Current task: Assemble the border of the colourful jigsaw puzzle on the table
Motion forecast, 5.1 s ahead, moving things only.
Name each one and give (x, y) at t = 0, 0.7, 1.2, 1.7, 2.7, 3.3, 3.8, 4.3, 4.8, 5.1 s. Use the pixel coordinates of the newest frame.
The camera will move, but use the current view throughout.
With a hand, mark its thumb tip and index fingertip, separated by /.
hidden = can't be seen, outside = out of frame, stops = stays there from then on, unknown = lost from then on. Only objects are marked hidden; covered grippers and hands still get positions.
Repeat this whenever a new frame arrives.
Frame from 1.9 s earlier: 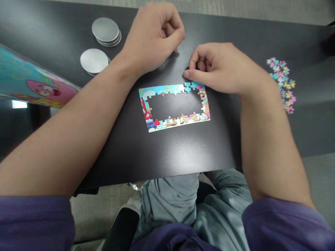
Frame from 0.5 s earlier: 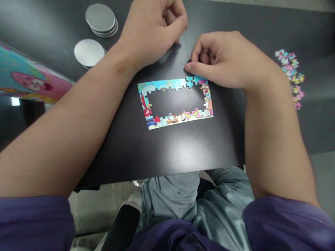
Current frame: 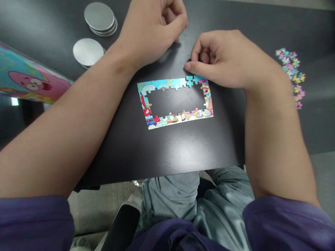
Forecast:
left hand: (168, 30)/(186, 28) (171, 31)/(186, 29) (170, 31)/(186, 29) (171, 32)/(186, 31) (198, 34)/(203, 29) (172, 29)/(185, 30) stops
right hand: (193, 71)/(197, 67) (194, 70)/(197, 68) (194, 70)/(198, 67) (194, 70)/(197, 67) (194, 70)/(197, 67) (191, 68)/(197, 68) (191, 69)/(196, 68) (192, 69)/(197, 67) (191, 69)/(197, 67) (192, 88)/(191, 74)

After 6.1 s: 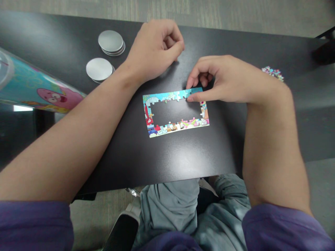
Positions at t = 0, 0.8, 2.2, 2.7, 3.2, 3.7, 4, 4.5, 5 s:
left hand: (172, 51)/(181, 50) (176, 51)/(181, 51) (173, 51)/(181, 51) (177, 49)/(178, 51) (177, 51)/(179, 52) (178, 50)/(180, 53) (177, 49)/(180, 52) (178, 50)/(181, 52) (184, 50)/(183, 54)
right hand: (192, 100)/(190, 91) (192, 94)/(191, 84) (193, 89)/(194, 85) (189, 94)/(192, 87) (191, 92)/(191, 86) (191, 82)/(194, 81) (190, 82)/(193, 82) stops

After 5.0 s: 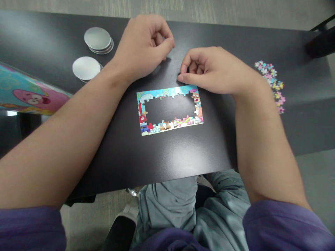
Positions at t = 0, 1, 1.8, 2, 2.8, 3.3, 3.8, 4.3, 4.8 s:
left hand: (174, 46)/(173, 50) (173, 47)/(171, 50) (171, 47)/(172, 50) (169, 47)/(173, 50) (171, 46)/(172, 49) (171, 47)/(172, 51) (170, 47)/(172, 49) (163, 50)/(170, 47) (161, 51)/(171, 47)

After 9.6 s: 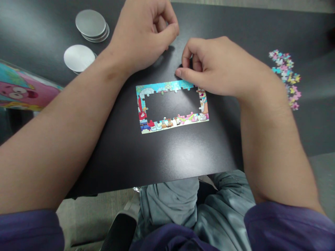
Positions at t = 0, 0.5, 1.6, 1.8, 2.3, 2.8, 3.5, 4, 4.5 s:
left hand: (160, 39)/(176, 37) (161, 35)/(176, 34) (160, 40)/(175, 37) (161, 38)/(173, 36) (162, 38)/(174, 35) (160, 39)/(174, 35) (159, 38)/(173, 35) (190, 44)/(194, 33) (160, 40)/(176, 35)

